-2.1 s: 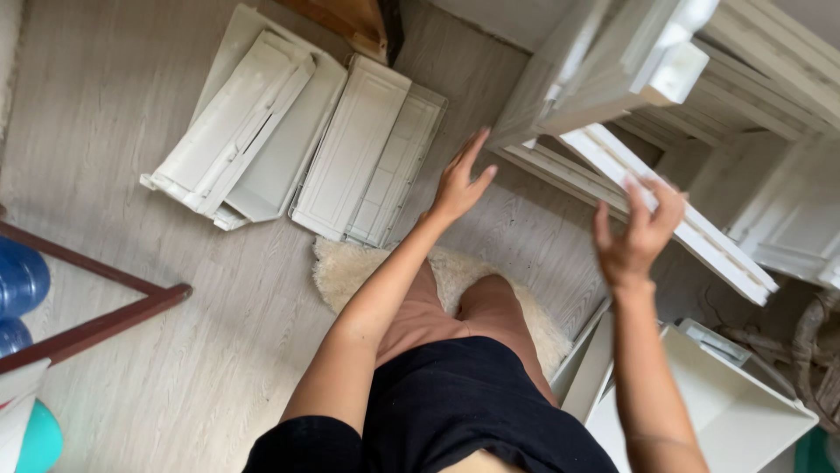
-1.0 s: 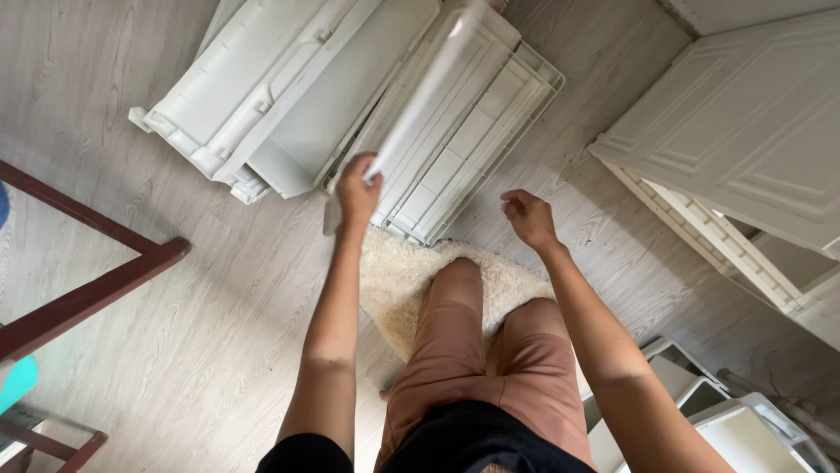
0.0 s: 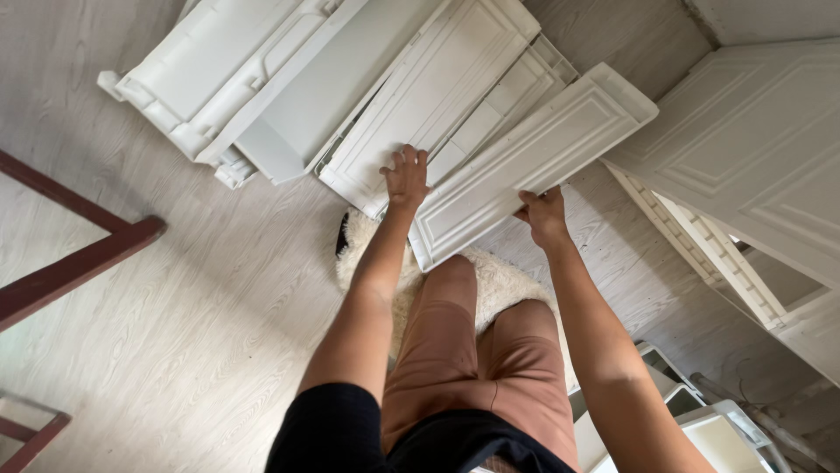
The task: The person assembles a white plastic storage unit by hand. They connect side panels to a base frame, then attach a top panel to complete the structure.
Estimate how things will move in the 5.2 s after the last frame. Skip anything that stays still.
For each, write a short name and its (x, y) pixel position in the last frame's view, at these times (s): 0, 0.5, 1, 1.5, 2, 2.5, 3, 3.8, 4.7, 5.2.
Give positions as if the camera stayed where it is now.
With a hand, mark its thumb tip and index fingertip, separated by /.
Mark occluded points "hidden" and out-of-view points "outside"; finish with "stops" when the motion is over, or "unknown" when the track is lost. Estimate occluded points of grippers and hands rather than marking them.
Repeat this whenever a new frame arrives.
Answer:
white embossed rectangular panel: (532, 167) (551, 171) (558, 175) (519, 153) (486, 112) stops
white embossed rectangular panel: (430, 102) (436, 88) (485, 125) (429, 123) (411, 98) stops
white plastic drawer bin: (335, 89) (335, 89) (335, 89) (335, 89) (335, 89) (335, 89) (335, 89) (335, 89) (335, 89) (228, 47)
white drawer front with handle: (236, 63) (236, 63) (236, 63) (236, 63) (236, 63) (236, 63) (236, 63) (236, 63) (236, 63) (121, 31)
left hand: (424, 184)/(417, 156) (424, 165)/(416, 143) (458, 204)/(466, 183) (410, 206)/(420, 186) (418, 184)/(424, 171) (714, 296)/(736, 275) (667, 275)/(682, 250) (359, 225)/(363, 213) (305, 113)/(287, 90) (271, 75)/(261, 55)
right hand: (523, 191)/(534, 178) (544, 197)/(552, 185) (549, 207)/(556, 192) (511, 181)/(520, 170) (535, 218)/(537, 202) outside outside (560, 192)/(554, 185) (481, 190)/(475, 189) (486, 193)/(482, 190)

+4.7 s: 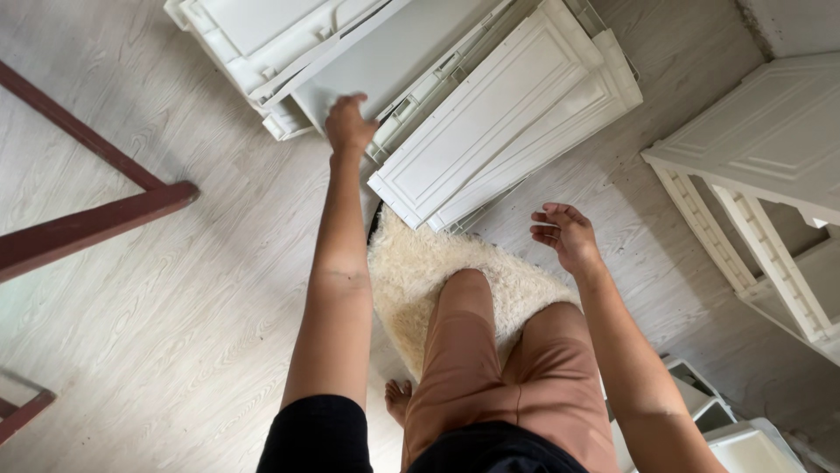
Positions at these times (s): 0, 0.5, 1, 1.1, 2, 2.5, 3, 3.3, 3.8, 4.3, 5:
white embossed rectangular panel: (551, 137) (551, 137) (544, 124) (550, 125) (598, 150) outside stops
white embossed rectangular panel: (483, 113) (483, 113) (483, 113) (483, 113) (529, 131) (518, 225) stops
white plastic drawer bin: (387, 59) (325, 37) (288, 17) (280, 25) (266, 20) (266, 20) (384, 28) (476, 34) (454, 79) (520, 178) (520, 178)
white drawer front with handle: (282, 33) (252, 5) outside outside hidden hidden hidden (334, 40) (353, 51) (498, 138) (498, 138)
white side panel with rail: (230, 76) (230, 76) (230, 76) (230, 76) (230, 76) (167, 62) (213, 60) (245, 175) (108, 293) hidden outside
left hand: (374, 114)/(359, 89) (352, 72)/(346, 50) (333, 49)/(325, 23) (322, 52)/(313, 22) (477, 198)/(454, 148) (250, 85)/(197, 98) (276, 99)/(233, 90) (322, 196)/(304, 199) (236, 308)/(198, 306) (221, 330)/(254, 353) outside
right hand: (551, 211)/(545, 209) (553, 215)/(547, 211) (511, 158)/(520, 163) (522, 164)/(529, 160) (595, 190)/(596, 190) (510, 115)/(528, 66) unknown

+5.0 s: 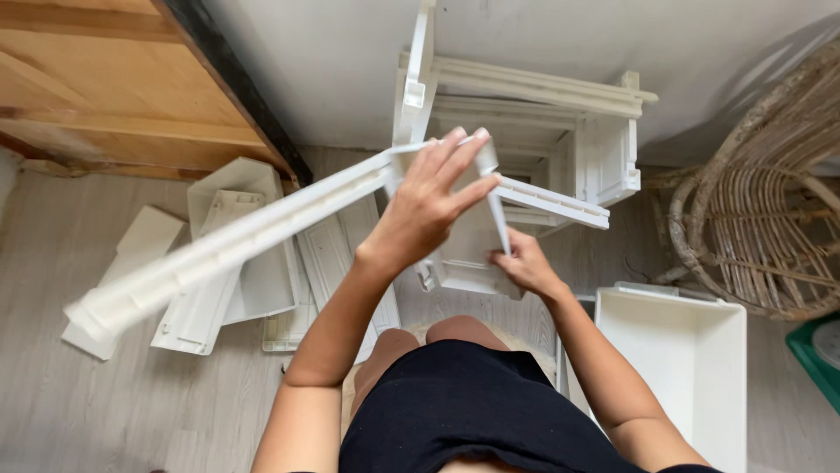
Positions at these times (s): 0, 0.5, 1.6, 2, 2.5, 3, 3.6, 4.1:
white side panel with rail: (462, 236) (456, 206) (412, 245) (407, 266) (408, 259) (471, 244) (678, 286) (657, 285)
left hand: (452, 196)/(487, 179) (360, 215)/(338, 171) (388, 216)/(389, 204) (407, 213)/(405, 196) (405, 217)/(403, 204) (439, 240)/(439, 204) (438, 205)/(433, 194) (529, 305)/(538, 261)
right hand: (489, 253)/(484, 232) (500, 243)/(497, 229) (421, 222)/(424, 192) (412, 217)/(420, 207) (410, 222)/(412, 206) (461, 212)/(460, 198) (670, 216)/(668, 212) (653, 199)/(644, 206)

